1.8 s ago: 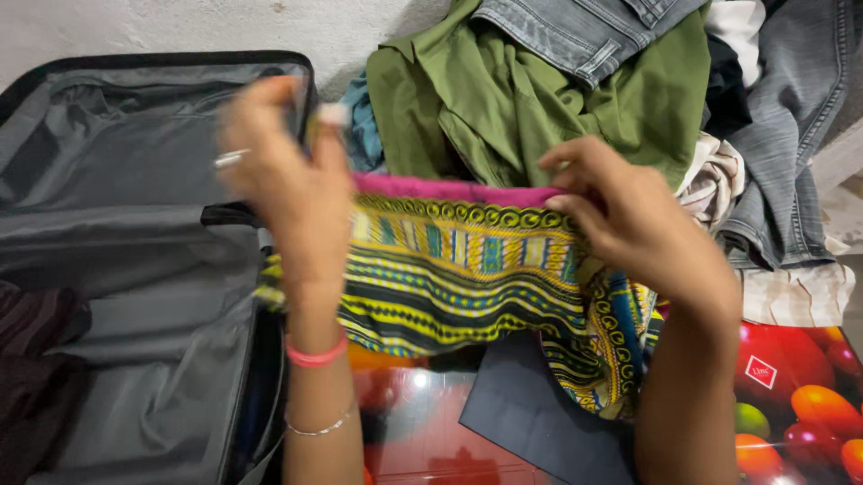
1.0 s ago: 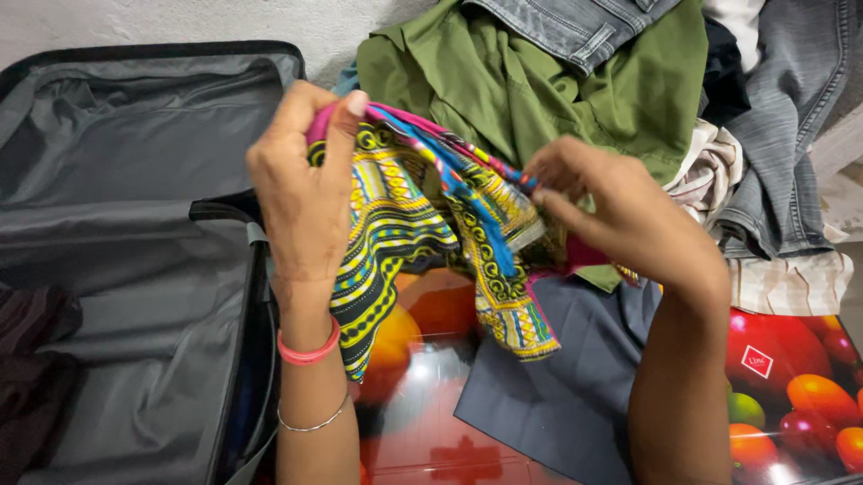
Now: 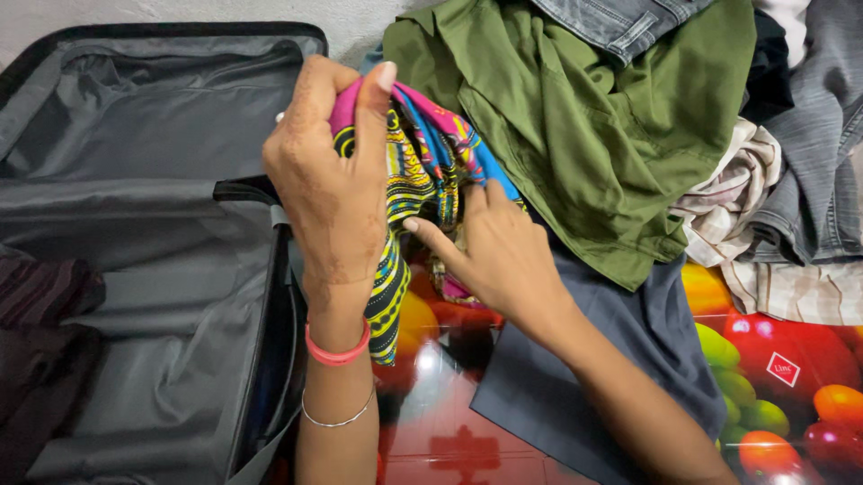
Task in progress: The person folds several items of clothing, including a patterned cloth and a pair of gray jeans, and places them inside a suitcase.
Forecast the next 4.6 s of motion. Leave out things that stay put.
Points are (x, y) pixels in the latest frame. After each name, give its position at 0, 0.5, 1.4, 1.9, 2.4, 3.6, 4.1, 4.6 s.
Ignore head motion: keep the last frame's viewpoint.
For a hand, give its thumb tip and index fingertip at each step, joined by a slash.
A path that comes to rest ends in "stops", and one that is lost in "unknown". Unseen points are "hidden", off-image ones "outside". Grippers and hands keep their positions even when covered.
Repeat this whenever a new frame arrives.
pink and yellow patterned cloth: (411, 195) (408, 178) (522, 176) (515, 218) (502, 248) (507, 260) (470, 221) (482, 243)
left hand: (380, 66)/(359, 104) (347, 66)/(334, 118) (363, 84)/(348, 102) (391, 118)/(373, 129) (396, 158)/(394, 119) (546, 239)/(556, 139) (569, 322)/(560, 296) (505, 354)/(510, 342)
right hand: (415, 228)/(478, 208) (426, 219)/(497, 158) (751, 182)/(744, 135) (699, 214)/(695, 185) (620, 192)/(611, 212) (618, 186)/(595, 163) (643, 174)/(617, 165) (535, 289)/(516, 241)

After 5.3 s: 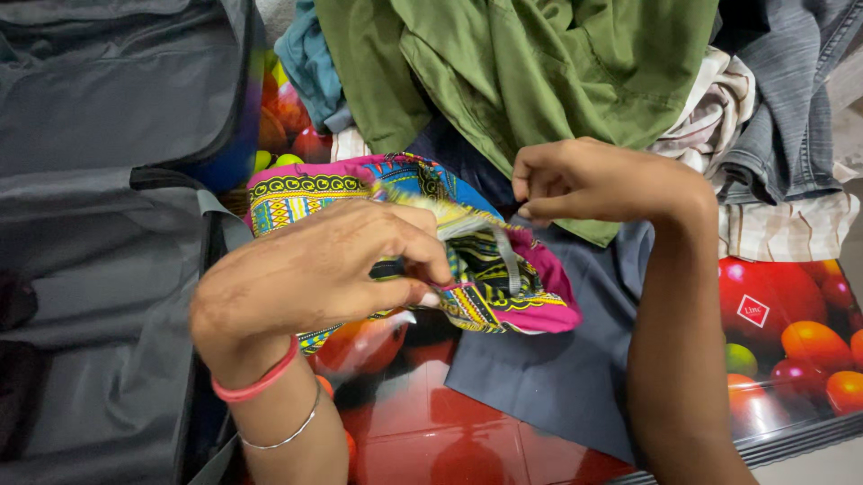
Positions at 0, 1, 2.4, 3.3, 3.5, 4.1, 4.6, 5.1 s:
pink and yellow patterned cloth: (438, 222) (452, 247) (470, 239) (401, 198) (399, 199) (403, 188) (395, 183) (397, 184)
left hand: (426, 295)/(429, 280) (463, 220)/(470, 196) (518, 144)/(507, 125) (322, 52)/(317, 65) (315, 55)/(313, 69) (305, 61)/(301, 72) (291, 64)/(283, 79) (285, 64)/(280, 76)
right hand: (521, 213)/(525, 201) (554, 162)/(560, 145) (541, 132)/(524, 133) (529, 187)/(496, 185) (511, 216)/(497, 197) (556, 129)/(539, 82) (541, 181)/(593, 61) (554, 114)/(543, 94)

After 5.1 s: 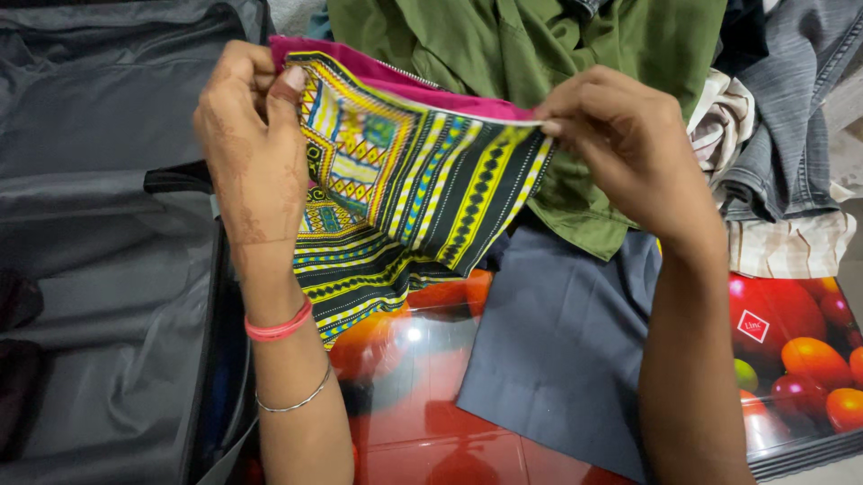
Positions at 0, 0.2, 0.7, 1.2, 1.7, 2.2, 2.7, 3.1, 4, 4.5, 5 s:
pink and yellow patterned cloth: (398, 189) (399, 182) (452, 202) (515, 242) (538, 227) (542, 222) (538, 220) (484, 260) (611, 228) (534, 170) (453, 260)
left hand: (291, 69)/(286, 81) (291, 65)/(282, 74) (433, 56)/(410, 69) (508, 155)/(492, 140) (457, 179)/(457, 147) (427, 180)/(415, 164) (440, 168)/(426, 172) (534, 164)/(517, 144) (487, 222)/(481, 209) (321, 59)/(326, 59) (161, 83)/(154, 97)
right hand: (552, 125)/(542, 105) (579, 158)/(571, 153) (540, 178)/(564, 131) (675, 119)/(660, 107) (800, 93)/(796, 81) (784, 96)/(779, 95) (821, 76)/(828, 57) (527, 197)/(537, 161) (739, 102)/(751, 114) (730, 131)/(731, 138) (687, 92)/(674, 95)

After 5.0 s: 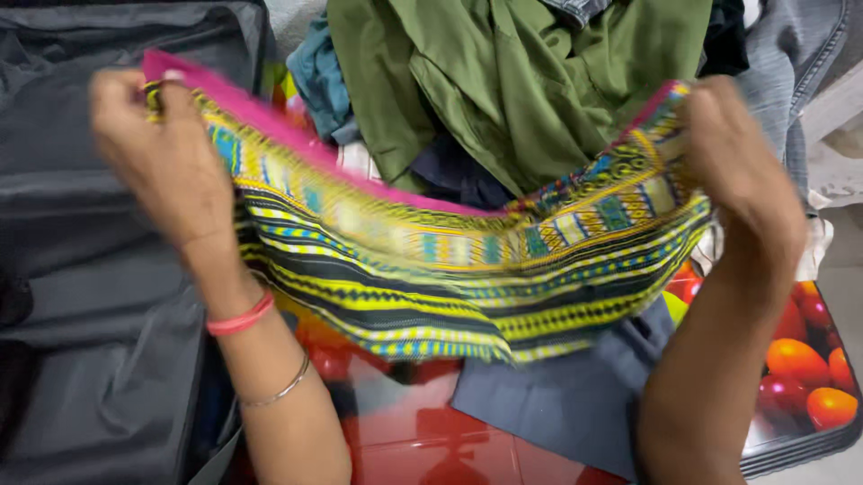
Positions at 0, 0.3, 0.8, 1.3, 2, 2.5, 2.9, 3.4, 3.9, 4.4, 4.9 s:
pink and yellow patterned cloth: (452, 263) (438, 264) (426, 264) (455, 163) (473, 244) (487, 260) (485, 275) (524, 278) (604, 237) (626, 201) (537, 203)
left hand: (168, 82)/(160, 96) (220, 85)/(192, 84) (206, 95)/(188, 104) (62, 108)/(74, 124) (192, 93)/(188, 113) (492, 160)/(462, 152) (500, 171)/(492, 153) (488, 213)/(471, 98) (461, 237)/(448, 203) (472, 235)/(464, 191) (388, 205)/(369, 208)
right hand: (682, 103)/(670, 106) (703, 118)/(692, 116) (670, 194)/(700, 207) (687, 164)/(688, 174) (803, 84)/(798, 101) (496, 165)/(491, 183) (498, 158)/(484, 185) (635, 214)/(599, 181) (699, 121)/(684, 114) (795, 91)/(775, 76) (772, 94)/(759, 94)

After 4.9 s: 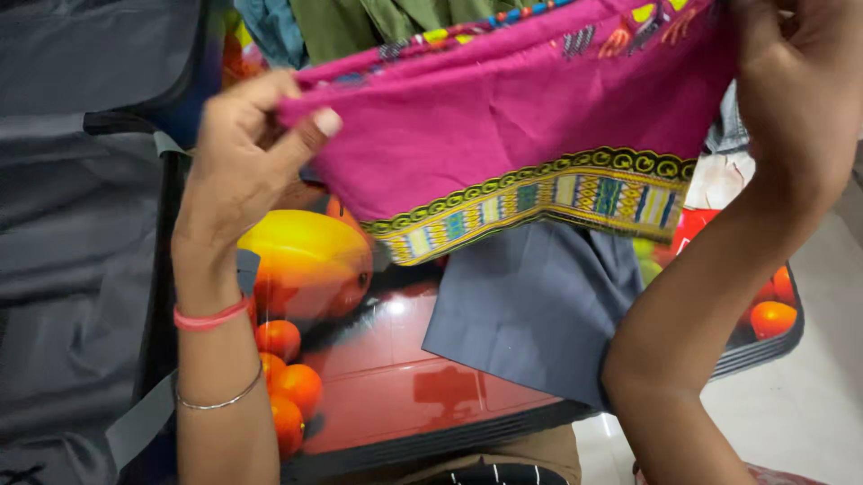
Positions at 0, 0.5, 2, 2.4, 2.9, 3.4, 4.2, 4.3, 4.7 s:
pink and yellow patterned cloth: (506, 135) (462, 223) (439, 230) (439, 230) (443, 228) (440, 243) (451, 269) (451, 271) (445, 269)
left hand: (343, 133)/(325, 139) (328, 142)/(285, 113) (305, 334)/(314, 297) (428, 232)/(426, 185) (449, 260)/(439, 197) (443, 272)/(405, 217) (412, 242)/(392, 196) (391, 225)/(380, 203) (347, 215)/(346, 210)
right hand: (749, 0)/(736, 2) (577, 106)/(598, 92) (404, 272)/(381, 220) (436, 234)/(438, 175) (462, 230)/(460, 170) (444, 270)/(455, 204) (479, 220)/(468, 182) (498, 200)/(489, 179) (496, 178)/(491, 172)

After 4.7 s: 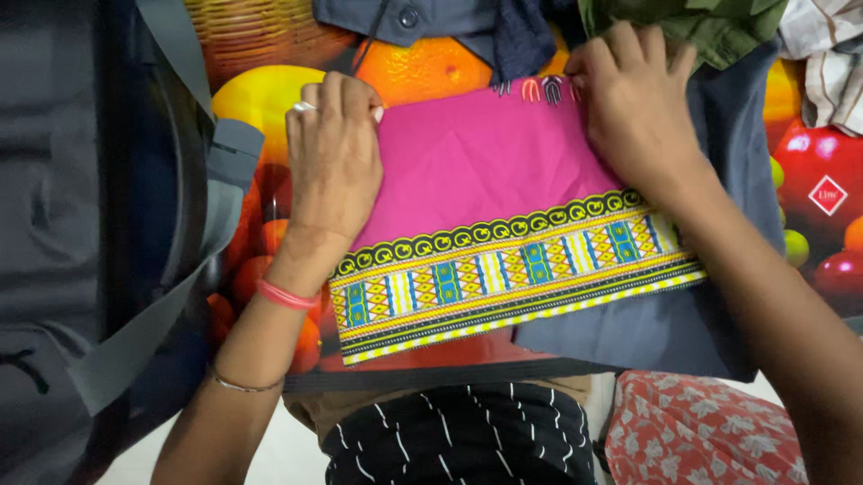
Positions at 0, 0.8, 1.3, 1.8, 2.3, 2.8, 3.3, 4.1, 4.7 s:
pink and yellow patterned cloth: (492, 205) (491, 209) (491, 209) (497, 212) (485, 219) (550, 199) (526, 190) (517, 201) (511, 190)
left hand: (372, 111)/(372, 104) (438, 174)/(411, 108) (380, 144)/(309, 90) (363, 169)/(365, 163) (396, 175)/(396, 133) (541, 209)/(536, 149) (558, 234)/(476, 120) (550, 227)/(475, 134) (536, 148)/(562, 76)
right hand: (587, 81)/(581, 71) (510, 183)/(550, 104) (429, 284)/(446, 194) (460, 260)/(471, 176) (476, 270)/(453, 165) (579, 228)/(533, 208) (526, 230)/(503, 235) (664, 234)/(659, 184) (488, 240)/(558, 172)

